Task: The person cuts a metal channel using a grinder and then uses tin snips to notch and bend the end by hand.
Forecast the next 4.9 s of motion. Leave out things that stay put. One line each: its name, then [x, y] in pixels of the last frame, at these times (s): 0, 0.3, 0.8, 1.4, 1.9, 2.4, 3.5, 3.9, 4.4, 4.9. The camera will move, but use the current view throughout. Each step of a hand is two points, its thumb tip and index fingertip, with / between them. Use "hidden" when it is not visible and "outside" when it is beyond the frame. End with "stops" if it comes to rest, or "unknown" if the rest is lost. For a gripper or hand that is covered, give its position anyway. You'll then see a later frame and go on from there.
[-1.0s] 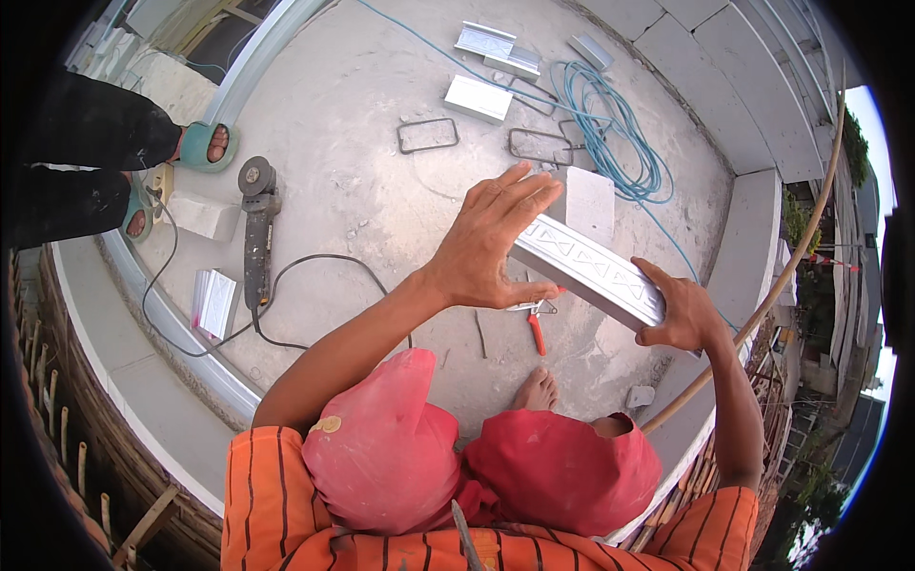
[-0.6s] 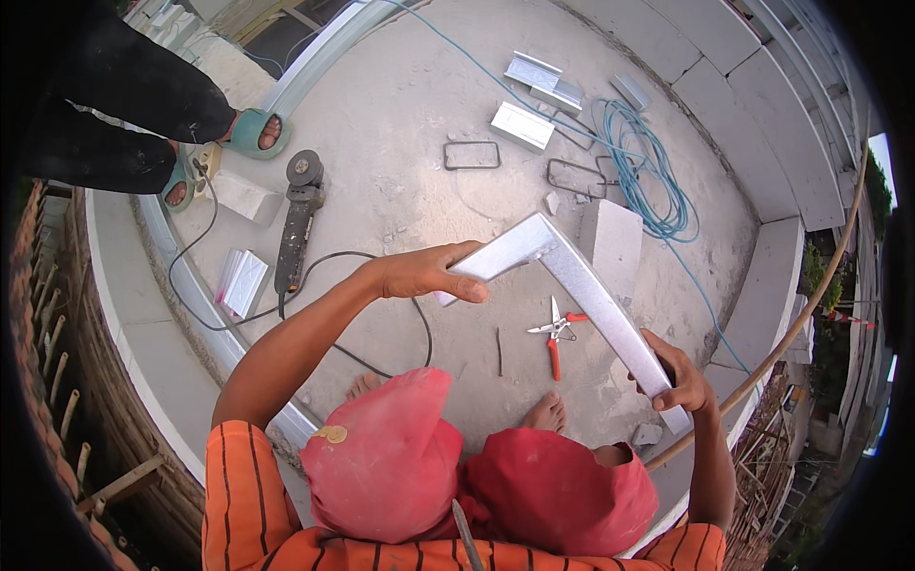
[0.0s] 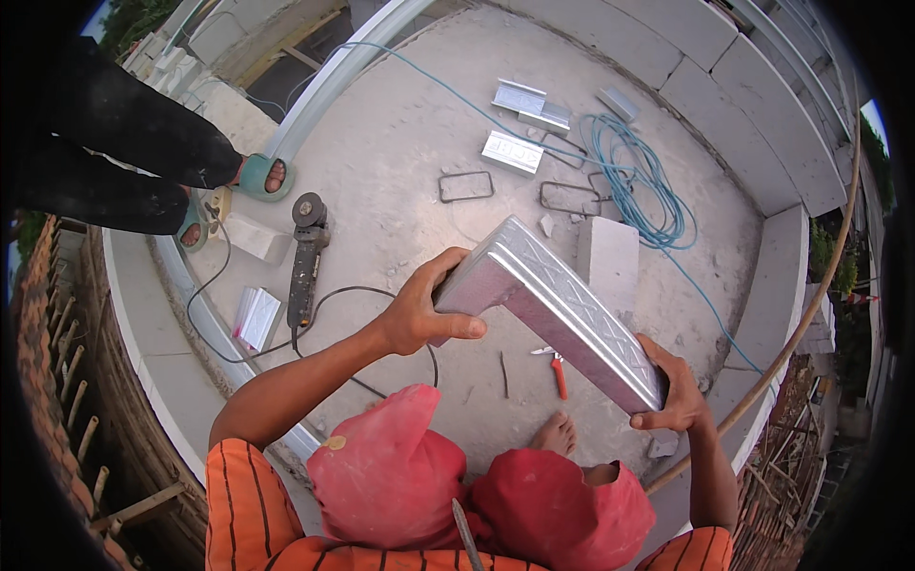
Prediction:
L-shaped bent silver metal channel: [558, 300] [535, 321] [525, 352] [497, 322] [499, 320] [499, 327] [495, 277] [486, 260] [480, 229] [482, 207]
left hand: [481, 333]/[485, 271] [467, 357]/[464, 278] [472, 358]/[458, 332] [436, 285]/[430, 284] [445, 291]/[429, 277] [450, 296]/[438, 273] [503, 310]/[477, 185] [493, 291]/[462, 163] [476, 261]/[434, 147] [484, 215]/[444, 113]
right hand: [633, 428]/[631, 339] [613, 421]/[614, 333] [582, 427]/[562, 371] [540, 365]/[529, 357] [534, 357]/[527, 345] [529, 375]/[535, 350] [468, 324]/[488, 263] [452, 302]/[470, 244] [456, 300]/[469, 241] [451, 282]/[464, 237]

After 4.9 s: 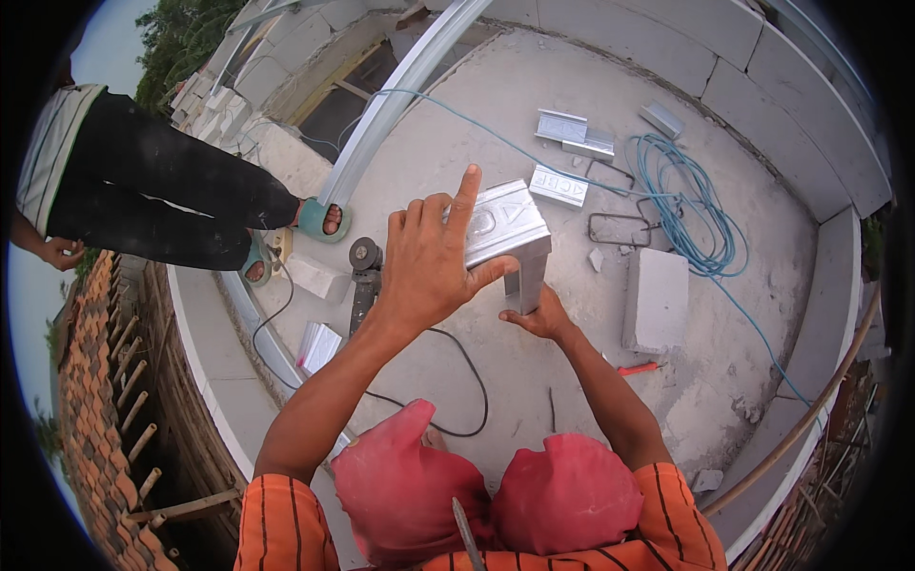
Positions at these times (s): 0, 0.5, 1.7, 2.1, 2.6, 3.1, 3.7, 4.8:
L-shaped bent silver metal channel: [525, 250] [495, 238] [362, 163] [345, 165] [343, 168] [353, 160] [349, 172] [346, 176]
left hand: [516, 268]/[469, 170] [431, 259]/[390, 211] [356, 177]/[348, 164] [333, 169]/[325, 161] [335, 172]/[320, 164] [314, 124]/[292, 99] [301, 141]/[298, 139] [305, 141]/[299, 131]
right hand: [503, 318]/[515, 273] [567, 304]/[575, 251] [596, 430]/[592, 398] [592, 482]/[605, 469] [590, 474]/[605, 469] [588, 472]/[604, 463] [589, 473]/[603, 470] [589, 466]/[603, 465]

